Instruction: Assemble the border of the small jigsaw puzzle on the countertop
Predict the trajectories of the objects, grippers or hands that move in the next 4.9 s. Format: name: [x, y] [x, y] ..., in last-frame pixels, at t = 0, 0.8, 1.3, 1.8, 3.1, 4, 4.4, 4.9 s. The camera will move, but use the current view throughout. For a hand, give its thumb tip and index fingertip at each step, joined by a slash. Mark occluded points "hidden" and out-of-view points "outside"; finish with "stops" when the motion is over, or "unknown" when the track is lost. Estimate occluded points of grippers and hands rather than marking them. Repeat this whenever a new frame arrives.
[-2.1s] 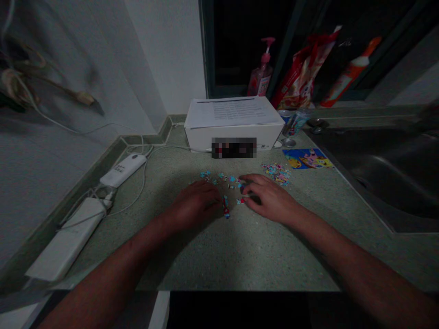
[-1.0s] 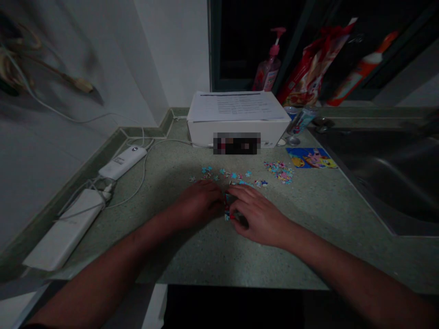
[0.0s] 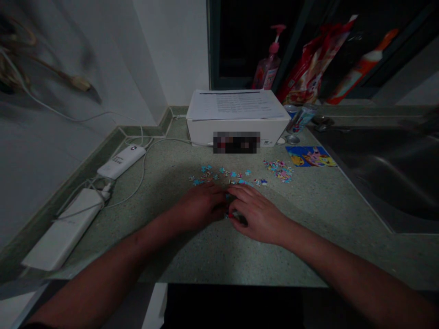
left hand: [225, 210]/[225, 211] [225, 210]/[225, 210] [226, 210]/[226, 211] [226, 209]/[226, 210] [226, 210]/[226, 210] [212, 190]/[214, 192] [230, 219]/[230, 216] [230, 217]/[229, 217]
right hand: [233, 217]/[230, 215] [232, 216]/[231, 218] [233, 215]/[231, 217] [234, 215]/[231, 218] [231, 218]/[232, 217] [240, 201]/[239, 204] [233, 217]/[236, 216] [233, 216]/[236, 218]

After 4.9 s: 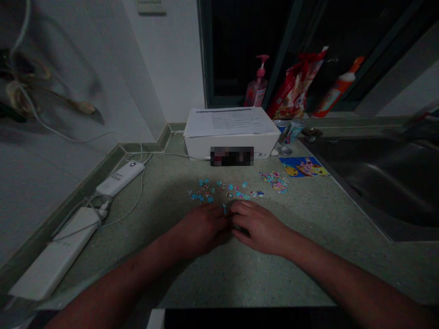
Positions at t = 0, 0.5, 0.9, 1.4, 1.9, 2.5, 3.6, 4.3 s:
red and light-blue puzzle piece: hidden hidden hidden hidden hidden [228, 213] hidden [250, 189]
left hand: [229, 232]/[228, 232] [229, 232]/[226, 233] [227, 230]/[224, 231] [230, 230]/[224, 233] [223, 221]/[224, 221] [221, 215]/[223, 216] [219, 211]/[220, 214] [224, 224]/[228, 225]
right hand: [232, 231]/[235, 233] [235, 227]/[233, 230] [235, 225]/[234, 230] [235, 227]/[233, 230] [230, 221]/[228, 220] [231, 218]/[227, 218] [229, 220]/[226, 213] [256, 188]/[253, 190]

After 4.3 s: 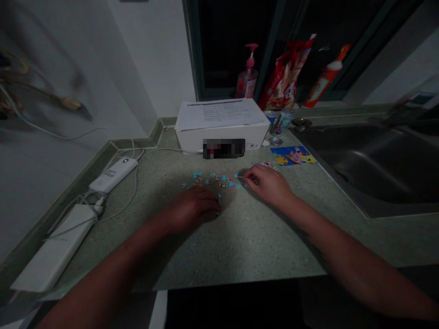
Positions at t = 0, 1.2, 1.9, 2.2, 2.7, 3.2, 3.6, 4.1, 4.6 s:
left hand: [218, 212]/[221, 213] [218, 214]/[222, 214] [209, 199]/[212, 199] [220, 213]/[224, 211] [220, 216]/[222, 215] [217, 215]/[218, 214] stops
right hand: [247, 178]/[245, 180] [251, 182]/[247, 184] [219, 213]/[219, 207] [224, 209]/[221, 207] stops

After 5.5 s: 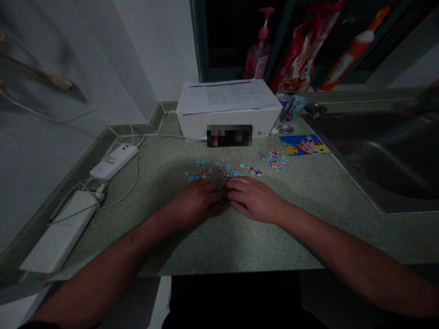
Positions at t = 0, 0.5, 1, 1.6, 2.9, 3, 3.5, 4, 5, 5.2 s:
left hand: [221, 203]/[222, 204] [221, 202]/[222, 203] [222, 202]/[221, 204] [199, 175]/[198, 176] [209, 186]/[210, 187] [209, 187]/[211, 188] [221, 201]/[225, 192] [218, 196]/[221, 186] [206, 185]/[209, 182] [205, 184]/[207, 181]
right hand: [230, 201]/[226, 202] [232, 197]/[225, 197] [230, 201]/[226, 203] [224, 204]/[219, 195] [248, 172]/[243, 171] [254, 169]/[248, 169] [253, 169]/[251, 168] [254, 168]/[251, 168] [255, 173]/[252, 169] [262, 172]/[253, 171]

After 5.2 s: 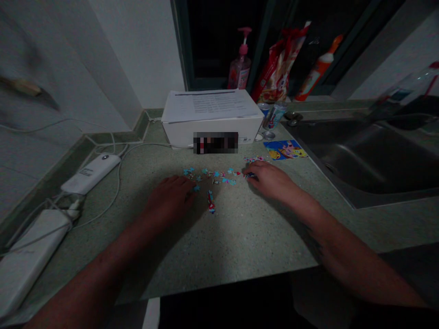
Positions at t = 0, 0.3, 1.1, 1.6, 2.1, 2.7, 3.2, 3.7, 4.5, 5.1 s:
dark-blue and white puzzle piece: [250, 175] [250, 175] [249, 175] [251, 176] [220, 210] [214, 216] stops
left hand: [193, 192]/[196, 189] [195, 191]/[197, 190] [194, 192]/[197, 190] [208, 205]/[212, 205] stops
right hand: [249, 177]/[240, 177] [260, 173]/[249, 173] [256, 174]/[246, 175] [253, 178]/[249, 178] [225, 214]/[220, 209] [218, 218]/[215, 215] stops

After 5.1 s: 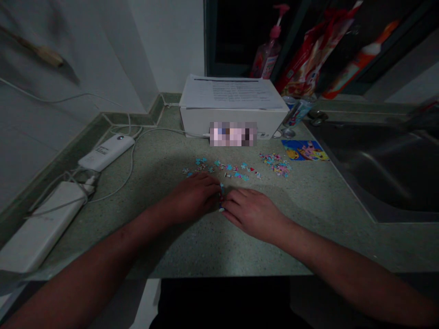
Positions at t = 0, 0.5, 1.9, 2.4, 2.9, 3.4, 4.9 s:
left hand: [218, 198]/[220, 199] [218, 198]/[219, 199] [220, 203]/[220, 202] [219, 202]/[220, 201] [219, 203]/[220, 202] [219, 203]/[220, 201] [223, 205]/[222, 205]

